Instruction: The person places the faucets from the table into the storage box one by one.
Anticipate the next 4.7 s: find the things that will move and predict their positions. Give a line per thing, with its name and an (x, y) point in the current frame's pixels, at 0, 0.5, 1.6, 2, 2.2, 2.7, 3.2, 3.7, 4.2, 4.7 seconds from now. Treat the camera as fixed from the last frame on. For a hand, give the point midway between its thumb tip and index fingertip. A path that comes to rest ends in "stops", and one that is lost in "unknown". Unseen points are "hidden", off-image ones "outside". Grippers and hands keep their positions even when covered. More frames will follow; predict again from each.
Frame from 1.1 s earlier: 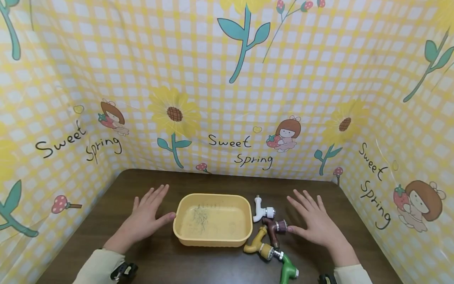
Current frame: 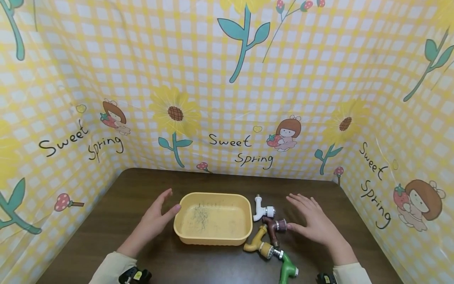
left hand: (169, 195) (170, 200) (175, 205) stops
right hand: (278, 210) (278, 210) (275, 213) (273, 215) (273, 217) stops

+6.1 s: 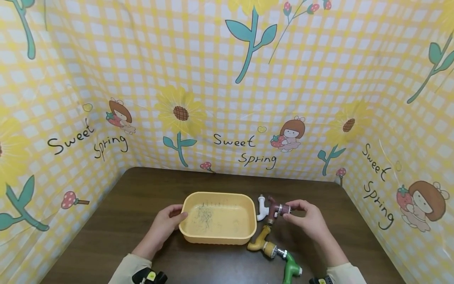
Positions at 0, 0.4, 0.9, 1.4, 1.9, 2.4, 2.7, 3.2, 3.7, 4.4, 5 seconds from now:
dark brown faucet: (275, 209) (271, 204) (266, 201) (259, 200) (254, 198) (248, 197) (244, 197) (237, 196) (230, 197) (222, 198) (216, 199)
right hand: (276, 209) (272, 205) (267, 202) (261, 202) (255, 200) (250, 199) (245, 198) (238, 197) (230, 196) (224, 197) (217, 198)

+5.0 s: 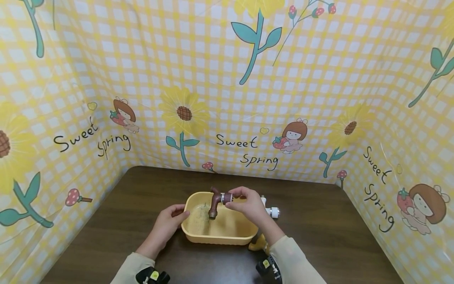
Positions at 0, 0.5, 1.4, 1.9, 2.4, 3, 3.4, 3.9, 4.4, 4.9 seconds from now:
dark brown faucet: (218, 199) (215, 200) (209, 201) (207, 203) (205, 206) (202, 207) (200, 208) (199, 210) (198, 212) (198, 214)
right hand: (220, 198) (216, 199) (210, 200) (208, 202) (206, 204) (202, 206) (201, 207) (200, 210) stops

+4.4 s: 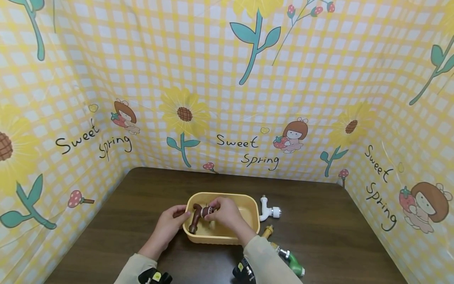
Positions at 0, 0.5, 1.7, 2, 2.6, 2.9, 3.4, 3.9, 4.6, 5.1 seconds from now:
right hand: (200, 211) (200, 213) (200, 214) (201, 215) (201, 215) (201, 213) (204, 209) (207, 211) (215, 211) (224, 210)

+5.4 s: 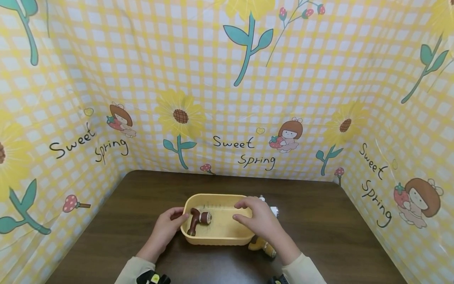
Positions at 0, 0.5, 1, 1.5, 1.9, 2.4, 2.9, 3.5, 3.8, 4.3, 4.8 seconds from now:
right hand: (226, 210) (235, 210) (243, 213) (252, 216) (258, 219) (262, 223) (264, 227) (262, 231) (264, 232) (263, 234) (261, 238)

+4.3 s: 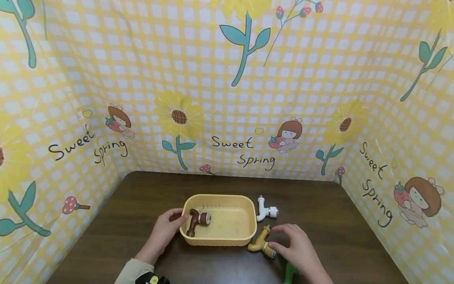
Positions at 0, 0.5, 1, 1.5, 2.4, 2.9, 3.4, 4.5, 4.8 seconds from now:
yellow faucet: (262, 244) (262, 244) (262, 244) (262, 244) (262, 244) (264, 240) (266, 237) (270, 232) (270, 230)
right hand: (263, 235) (261, 238) (260, 241) (259, 248) (259, 249) (261, 243) (264, 239) (270, 233) (270, 231)

